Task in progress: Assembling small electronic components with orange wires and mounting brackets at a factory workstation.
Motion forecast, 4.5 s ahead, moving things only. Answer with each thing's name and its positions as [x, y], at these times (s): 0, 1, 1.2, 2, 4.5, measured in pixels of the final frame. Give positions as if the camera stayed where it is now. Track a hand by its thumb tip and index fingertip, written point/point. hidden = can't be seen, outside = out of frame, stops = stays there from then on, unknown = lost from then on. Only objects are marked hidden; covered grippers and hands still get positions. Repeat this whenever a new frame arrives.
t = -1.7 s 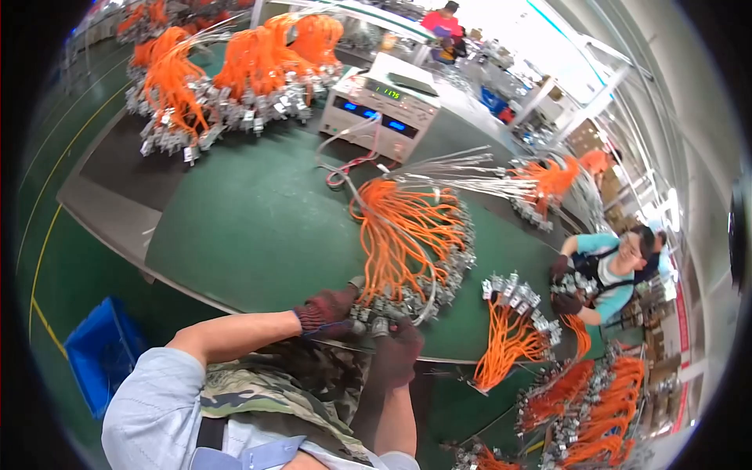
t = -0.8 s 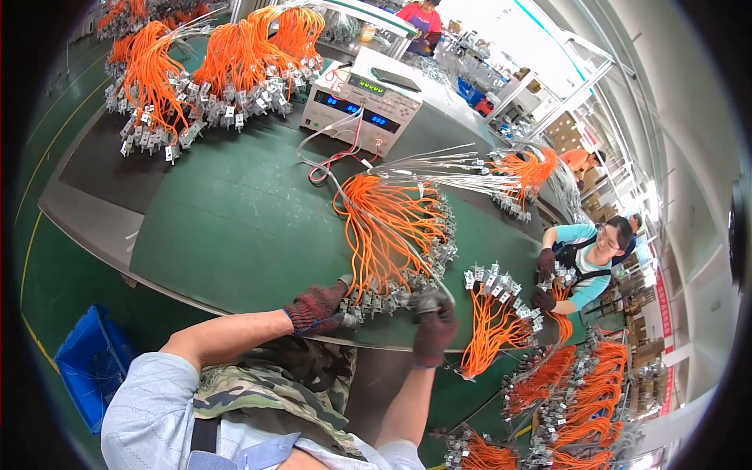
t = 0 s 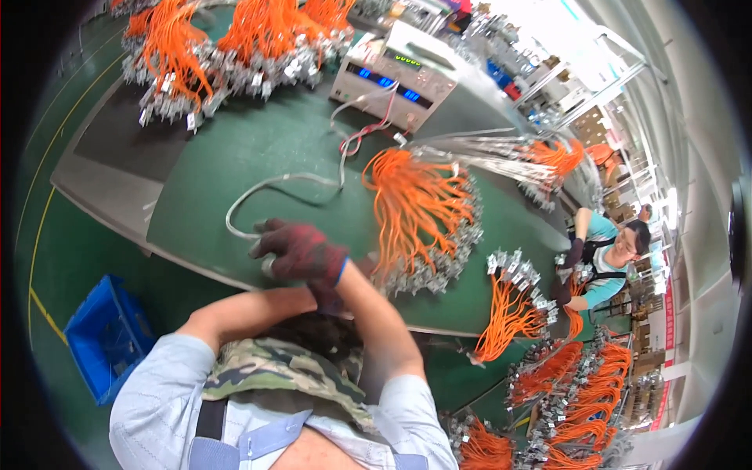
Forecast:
grey test lead with plug: [282, 179] [299, 204] stops
orange wire bundle with metal brackets: [417, 206] [446, 191] [472, 200] [534, 203] [287, 14]
left hand: [374, 295]/[379, 272] [355, 183]/[360, 167] [309, 6]/outside [418, 9]/outside [184, 42]/[174, 39]
right hand: [272, 267]/[260, 253] [449, 174]/[446, 170] [511, 175]/[499, 175] [577, 172]/[563, 181] unknown

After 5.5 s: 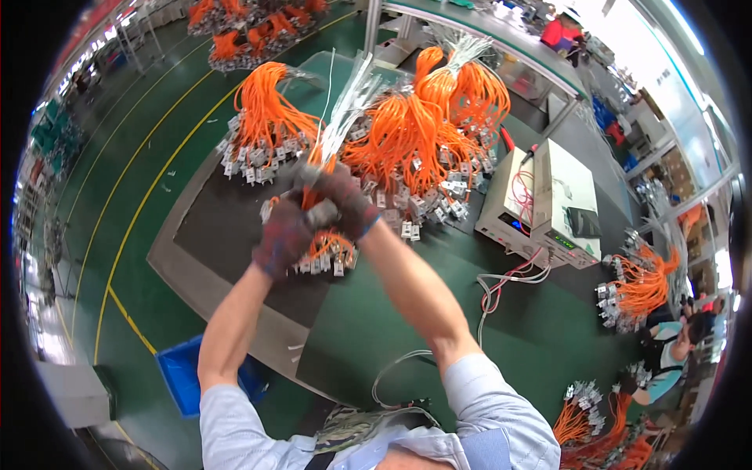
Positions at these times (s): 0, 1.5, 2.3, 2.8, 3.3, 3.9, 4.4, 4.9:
orange wire bundle with metal brackets: [317, 200] [464, 352] [528, 410] [565, 425] [583, 419] [564, 392] [569, 409] [576, 402]
small orange wire bundle with metal brackets: hidden [376, 270] [366, 360] [431, 400] [436, 349] [421, 356] stops
left hand: [324, 206]/[318, 185] [376, 295]/[362, 254] [355, 340]/[353, 318] [431, 404]/[424, 374] [426, 352]/[423, 327] [550, 383]/[554, 348] [598, 368]/[611, 341] [622, 350]/[613, 353]
right hand: [306, 164]/[292, 174] [455, 343]/[442, 329] [532, 399]/[515, 382] [579, 387]/[574, 370] [612, 381]/[608, 366] [556, 373]/[556, 362] [545, 387]/[542, 379] [537, 396]/[533, 387]

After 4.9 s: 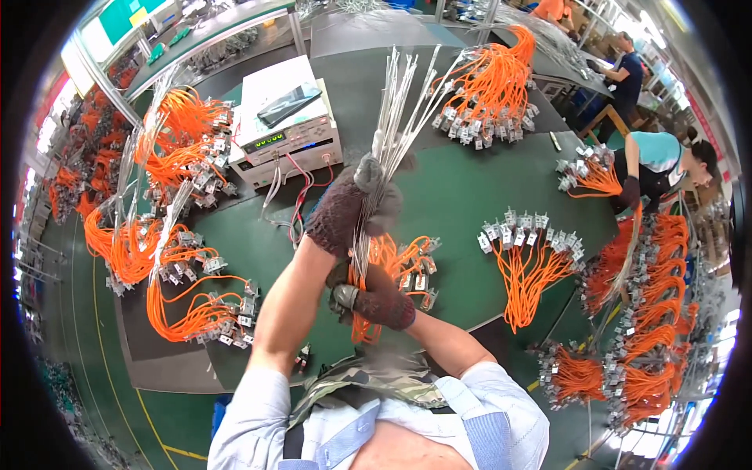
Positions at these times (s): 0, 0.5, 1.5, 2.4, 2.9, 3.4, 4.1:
orange wire bundle with metal brackets: [374, 270] [368, 259] [361, 261] [375, 256] [398, 265] [445, 251] [349, 315]
small orange wire bundle with metal brackets: [176, 320] [176, 320] [176, 320] [166, 317] [163, 322] [125, 339] [284, 317]
left hand: [372, 166]/[398, 175] [376, 155]/[384, 139] [367, 122]/[385, 130] [167, 307]/[172, 288] [173, 294]/[174, 283] [138, 343]/[134, 330] [357, 320]/[337, 301]
right hand: [335, 290]/[327, 283] [328, 290]/[321, 281] [332, 303]/[325, 295] [384, 214]/[371, 217] [432, 196]/[416, 193] [481, 185]/[468, 185] [381, 272]/[344, 247]

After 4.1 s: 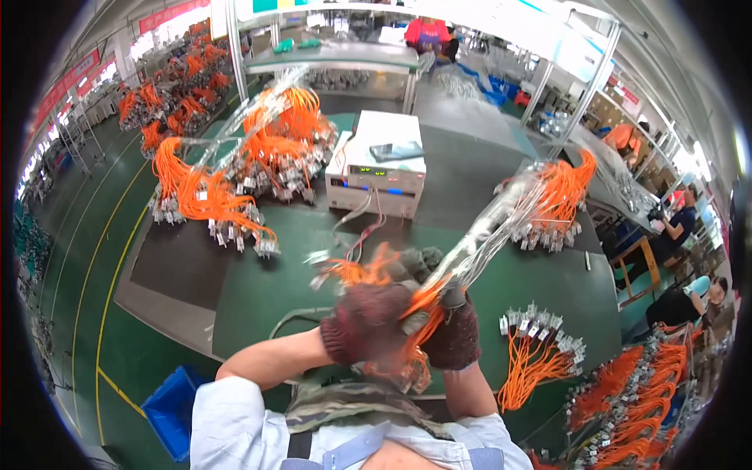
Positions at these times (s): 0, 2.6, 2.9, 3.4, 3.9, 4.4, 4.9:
orange wire bundle with metal brackets: [417, 311] [395, 306] [390, 310] [394, 307] [378, 309] stops
left hand: [421, 317]/[415, 296] [378, 257]/[376, 245] [365, 252]/[368, 238] [372, 248]/[367, 240] [366, 223]/[365, 221] [364, 286]/[360, 271] [367, 348]/[374, 337]
right hand: [457, 285]/[433, 261] [437, 355]/[449, 339] [424, 363]/[435, 349] [459, 334]/[459, 319] [406, 362]/[424, 341] [415, 360]/[424, 343] [391, 374]/[407, 354]

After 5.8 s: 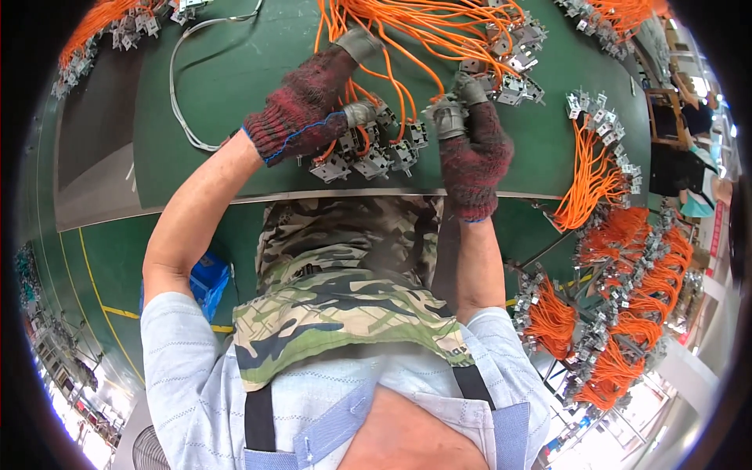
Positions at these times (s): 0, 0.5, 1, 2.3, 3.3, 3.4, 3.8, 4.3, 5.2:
orange wire bundle with metal brackets: [394, 47] [396, 31] [397, 21] [390, 31] [384, 25] [376, 35] [374, 38] [381, 23] [373, 27]
left hand: [369, 101]/[371, 47] [407, 103]/[419, 67] [378, 100]/[370, 88] [447, 76]/[458, 61] [403, 165]/[400, 156] [382, 165]/[381, 157] [389, 171]/[395, 155] [447, 102]/[457, 87] [450, 72]/[464, 64]
right hand: [444, 107]/[461, 78] [396, 158]/[422, 118] [489, 109]/[553, 77] [431, 143]/[446, 116] [450, 87]/[488, 39] [425, 116]/[459, 65] [430, 107]/[465, 64] [428, 133]/[429, 115] [460, 113]/[491, 85]

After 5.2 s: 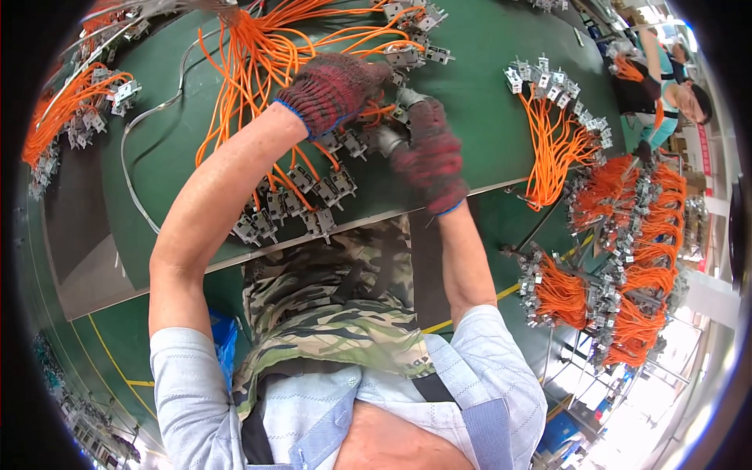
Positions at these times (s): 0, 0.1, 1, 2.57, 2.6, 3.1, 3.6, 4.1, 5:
orange wire bundle with metal brackets: [276, 76] [272, 78] [279, 69] [277, 65] [277, 61] [281, 61] [279, 55] [273, 72] [286, 76]
left hand: [366, 92]/[379, 78] [364, 93]/[376, 81] [376, 110]/[382, 86] [396, 98]/[395, 66] [400, 79]/[399, 42] [402, 52]/[396, 29] [381, 70]/[392, 53] [229, 60]/[188, 47] [245, 11]/[251, 5]
right hand: [383, 132]/[404, 94] [395, 130]/[406, 100] [419, 69]/[431, 34] [417, 122]/[416, 98] [419, 119]/[419, 92] [428, 61]/[440, 39] [432, 97]/[431, 68] [381, 58]/[393, 21] [387, 81]/[384, 66]

